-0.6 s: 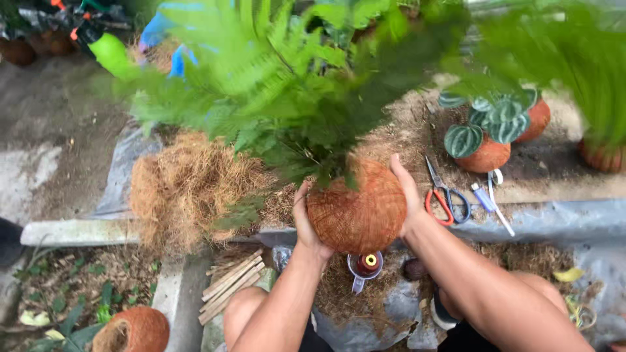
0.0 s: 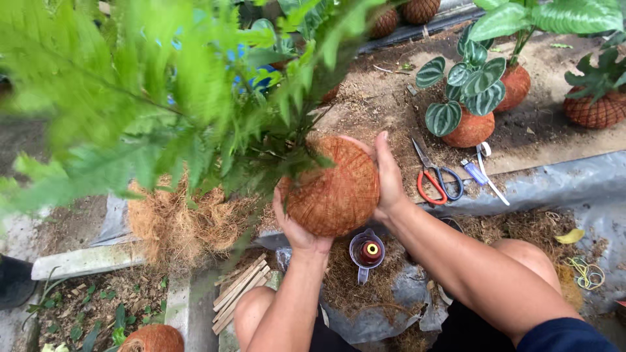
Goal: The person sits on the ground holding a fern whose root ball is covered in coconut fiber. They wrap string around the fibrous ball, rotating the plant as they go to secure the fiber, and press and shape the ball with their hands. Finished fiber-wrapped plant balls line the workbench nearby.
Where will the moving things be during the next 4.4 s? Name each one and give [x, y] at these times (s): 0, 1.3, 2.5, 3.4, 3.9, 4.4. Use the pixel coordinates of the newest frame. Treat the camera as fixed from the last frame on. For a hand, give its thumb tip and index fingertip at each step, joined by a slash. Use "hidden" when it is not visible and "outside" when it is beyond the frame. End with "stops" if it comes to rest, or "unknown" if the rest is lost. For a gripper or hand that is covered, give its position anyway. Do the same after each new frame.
fern with coconut fiber root ball: [326, 183] [333, 176] [338, 172] [330, 198] [324, 195] [312, 184]
left hand: [273, 187]/[298, 164] [287, 190]/[300, 166] [288, 184]/[308, 162] [275, 185]/[309, 167] [281, 189]/[308, 169] [268, 192]/[295, 163]
right hand: [385, 132]/[338, 136] [393, 140]/[347, 139] [390, 132]/[356, 135] [356, 166]/[326, 135] [351, 144]/[325, 140] [387, 120]/[344, 117]

